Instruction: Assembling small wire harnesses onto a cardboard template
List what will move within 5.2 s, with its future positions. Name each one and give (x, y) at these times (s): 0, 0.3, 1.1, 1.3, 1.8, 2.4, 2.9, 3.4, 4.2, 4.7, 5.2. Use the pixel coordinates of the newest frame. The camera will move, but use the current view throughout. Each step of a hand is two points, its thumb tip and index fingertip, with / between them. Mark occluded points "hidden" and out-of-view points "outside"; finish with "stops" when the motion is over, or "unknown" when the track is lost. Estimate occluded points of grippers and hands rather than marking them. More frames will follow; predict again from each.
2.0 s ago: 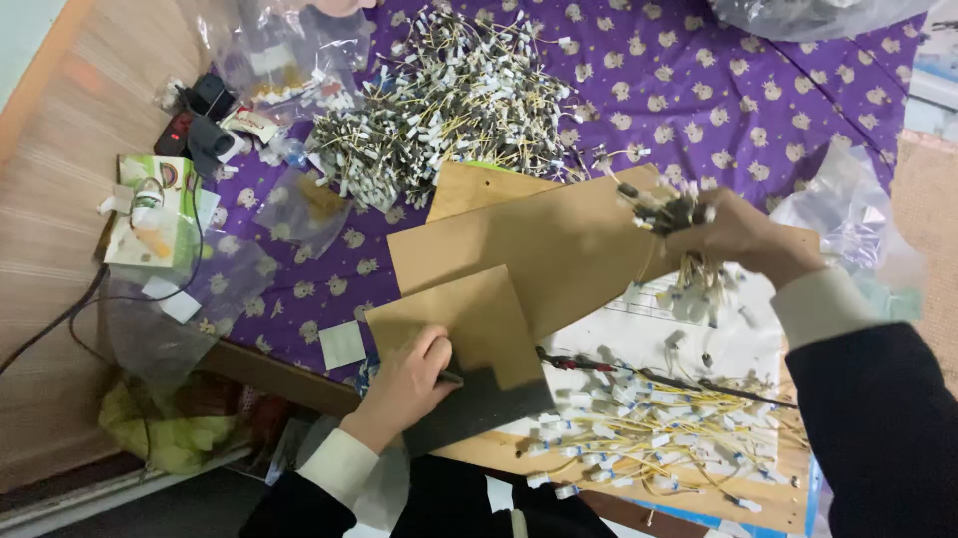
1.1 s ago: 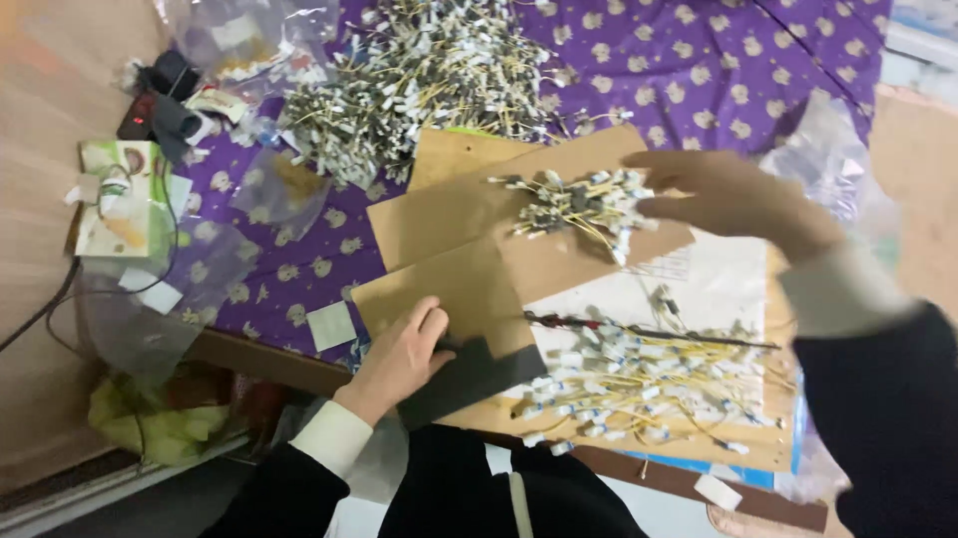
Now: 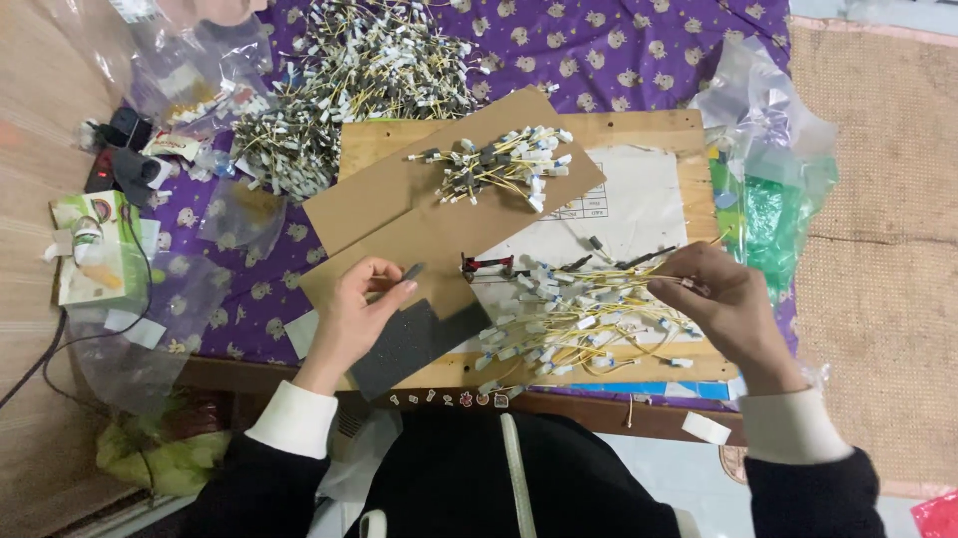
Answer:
yellow wire with white connectors: (681, 272) (640, 263) (487, 242) (477, 245) (491, 258) (522, 248) (518, 247) (523, 240) (513, 271) (512, 273) hidden
small gray foam pad: (412, 272) (427, 275) (415, 279) (420, 278) (436, 277) (485, 267) (487, 266) (480, 248) (483, 270) (498, 268) hidden
left hand: (411, 286)/(399, 282) (426, 289)/(413, 286) (419, 292)/(407, 294) (429, 290)/(414, 294) (442, 290)/(430, 292) (492, 273)/(481, 283) (497, 256)/(488, 278) (450, 242)/(496, 259) (458, 252)/(472, 235) (496, 290)/(501, 260) (409, 281)/(420, 252)
right hand: (649, 291)/(653, 274) (629, 268)/(634, 268) (475, 264)/(473, 252) (476, 256)/(473, 253) (486, 266)/(484, 259) (501, 267)/(500, 254) (506, 265)/(505, 258) (504, 258)/(506, 254) (504, 285)/(502, 278) (508, 283)/(502, 298) (549, 254)/(535, 242)

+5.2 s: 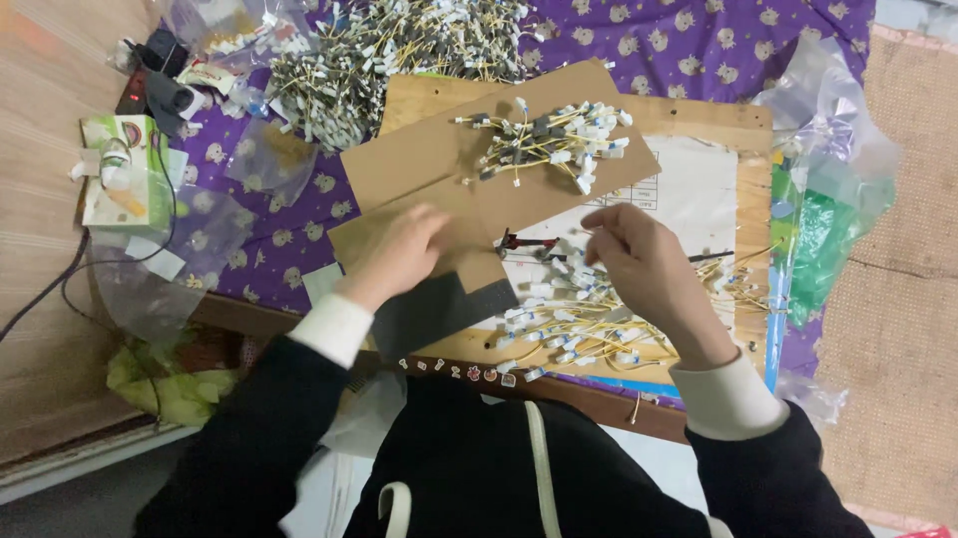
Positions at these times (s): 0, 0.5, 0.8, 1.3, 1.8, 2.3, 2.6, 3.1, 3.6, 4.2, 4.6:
yellow wire with white connectors: hidden (527, 250) (540, 246) (548, 241) (552, 240) (558, 253) (557, 259) (554, 269) hidden hidden hidden
small gray foam pad: hidden (415, 285) (437, 280) (528, 251) (532, 242) (538, 252) (535, 250) (542, 257) hidden hidden hidden
left hand: (440, 252)/(454, 223) (420, 292)/(414, 272) (455, 289)/(440, 272) (532, 264)/(519, 269) (523, 257)/(534, 286) (546, 272)/(527, 209) (498, 217)/(515, 194) (541, 273)/(556, 241) (387, 300)/(396, 266) (390, 296)/(393, 278) (398, 293)/(382, 279)
right hand: (601, 243)/(585, 228) (519, 248)/(515, 246) (544, 254)/(537, 239) (548, 252)/(537, 230) (552, 230)/(547, 229) (561, 251)/(557, 250) (560, 260)/(551, 262) (546, 276)/(546, 285) (601, 285)/(602, 283) (605, 299)/(608, 292) (617, 269)/(602, 279)

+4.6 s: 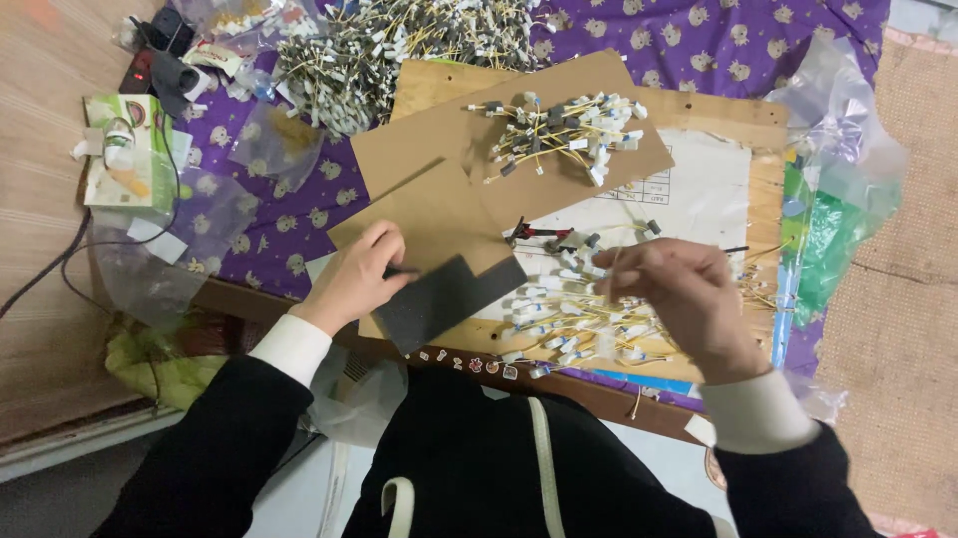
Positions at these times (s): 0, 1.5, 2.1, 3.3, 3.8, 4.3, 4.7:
yellow wire with white connectors: (609, 291) (565, 231) (571, 243) (559, 254) (593, 190) hidden hidden
small gray foam pad: (398, 272) (545, 233) (550, 243) (540, 251) (558, 196) hidden hidden
left hand: (407, 280)/(392, 265) (548, 253)/(536, 271) (552, 263)/(543, 216) (544, 266)/(548, 198) (387, 282)/(395, 246) (387, 295)/(381, 285) (400, 289)/(382, 271)
right hand: (637, 258)/(620, 267) (568, 227)/(562, 219) (575, 246)/(571, 241) (560, 257)/(555, 262) (594, 197)/(605, 179) (641, 279)/(640, 273) (645, 288)/(647, 285)

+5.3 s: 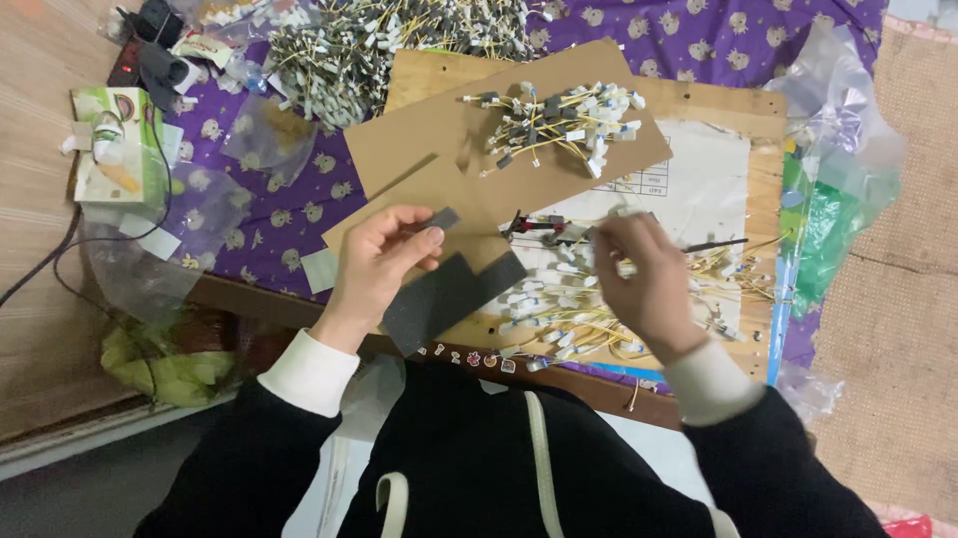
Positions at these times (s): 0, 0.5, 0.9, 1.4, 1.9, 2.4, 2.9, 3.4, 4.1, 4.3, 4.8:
yellow wire with white connectors: (611, 227) (550, 223) (555, 225) (558, 224) (565, 225) (566, 223) (560, 237) (591, 175) stops
small gray foam pad: (440, 221) (525, 248) (538, 233) (539, 225) (545, 222) (544, 220) (541, 238) (565, 172) stops
yellow wire with white connectors: hidden hidden hidden hidden hidden hidden hidden hidden hidden (583, 253) (608, 261)
small gray foam pad: hidden hidden hidden hidden hidden hidden hidden hidden (380, 286) (380, 290) (387, 266)
left hand: (441, 237)/(434, 220) (522, 256)/(519, 250) (533, 240)/(531, 241) (548, 228)/(547, 257) (527, 199)/(557, 218) (514, 215)/(527, 182) (541, 261)/(537, 173) (449, 230)/(461, 198) (387, 298)/(387, 267) (388, 299)/(373, 288) (388, 275)/(370, 273)
right hand: (593, 238)/(591, 231) (555, 232)/(551, 221) (557, 232)/(553, 221) (565, 229)/(556, 224) (566, 233)/(560, 235) (567, 229)/(556, 230) (567, 248)/(559, 252) (586, 182)/(581, 171) (582, 263)/(592, 250) (583, 267)/(584, 261) (612, 263)/(606, 253)

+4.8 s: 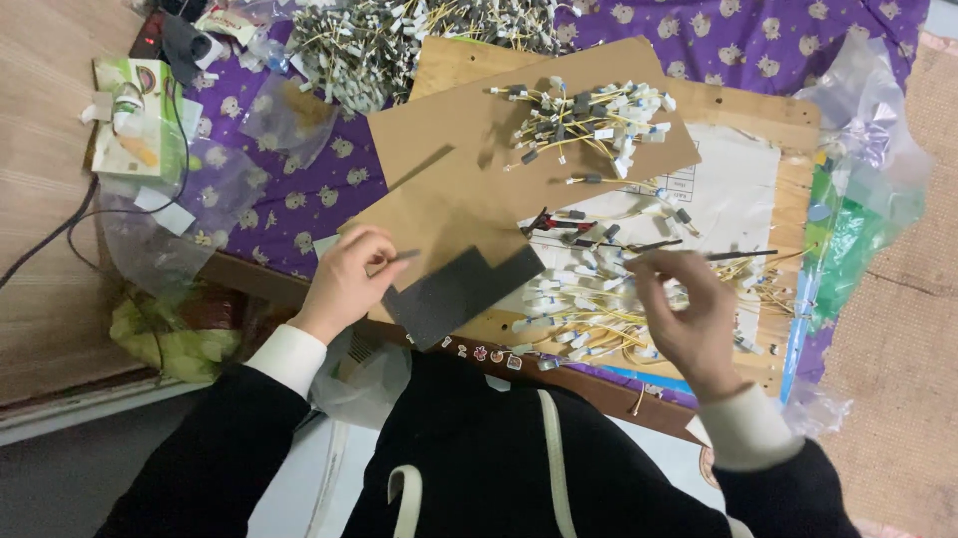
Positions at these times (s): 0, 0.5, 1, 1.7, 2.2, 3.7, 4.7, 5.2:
yellow wire with white connectors: (632, 265) (572, 216) (577, 225) (588, 224) (601, 237) (599, 185) stops
small gray foam pad: (404, 256) (444, 218) (559, 242) (567, 225) (581, 240) (567, 187) (569, 195) (569, 195)
yellow wire with white connectors: hidden hidden hidden hidden hidden hidden (635, 272) (551, 225)
small gray foam pad: hidden hidden hidden hidden hidden hidden (390, 302) (416, 278)
left hand: (404, 264)/(386, 262) (443, 233)/(425, 223) (557, 261)/(546, 260) (575, 237)/(553, 248) (572, 219)/(586, 219) (402, 290)/(403, 252) (395, 308)/(376, 296) (430, 286)/(420, 272)
right hand: (635, 266)/(630, 256) (598, 229)/(578, 211) (592, 239)/(577, 211) (591, 233)/(582, 222) (601, 238)/(597, 232) (612, 185)/(615, 177) (647, 268)/(655, 254) (557, 226)/(560, 226)

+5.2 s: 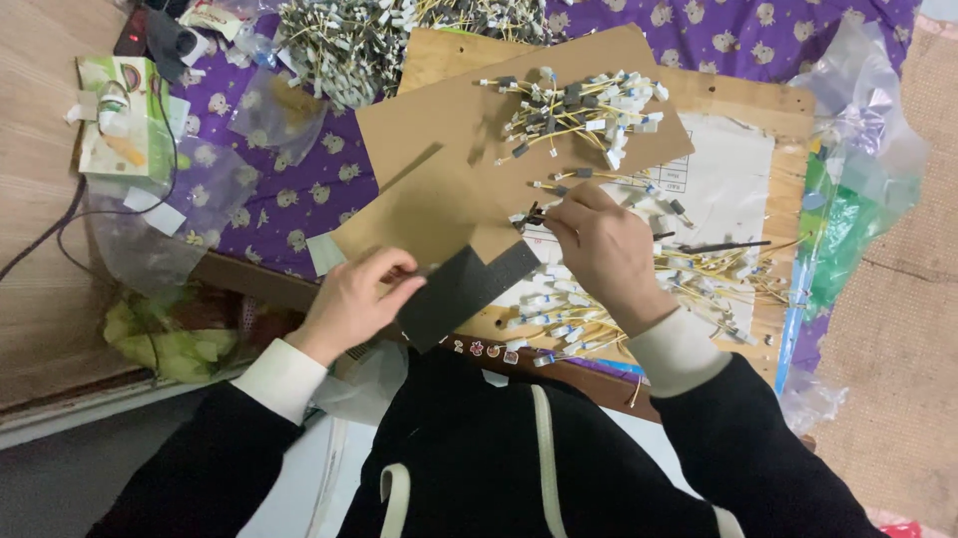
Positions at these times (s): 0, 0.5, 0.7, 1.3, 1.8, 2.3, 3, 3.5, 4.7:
brown backing sheet with dark foam pads: (434, 247) (434, 247) (434, 247) (434, 247) (434, 247) (434, 247) (434, 247) (437, 247) (443, 265)
yellow wire with white connectors: (545, 220) (571, 218) (573, 220) (578, 215) (578, 223) (570, 235) (567, 188) (580, 185) (580, 185)
small gray foam pad: (410, 275) (556, 227) (554, 223) (557, 215) (556, 220) (547, 230) (541, 193) (555, 172) (555, 172)
yellow wire with white connectors: hidden hidden hidden hidden hidden hidden hidden (595, 320) (504, 285)
left hand: (423, 284)/(412, 270) (561, 239)/(548, 241) (564, 232)/(550, 239) (538, 201)/(575, 235) (561, 237)/(544, 177) (537, 226)/(546, 187) (516, 227)/(502, 164) (392, 322)/(399, 293) (403, 338)/(387, 324)
right hand: (550, 220)/(553, 220) (569, 224)/(567, 211) (573, 224)/(568, 215) (575, 214)/(573, 211) (588, 232)/(583, 229) (567, 240)/(567, 238) (559, 205)/(553, 213) (600, 322)/(603, 317) (609, 313)/(622, 268)

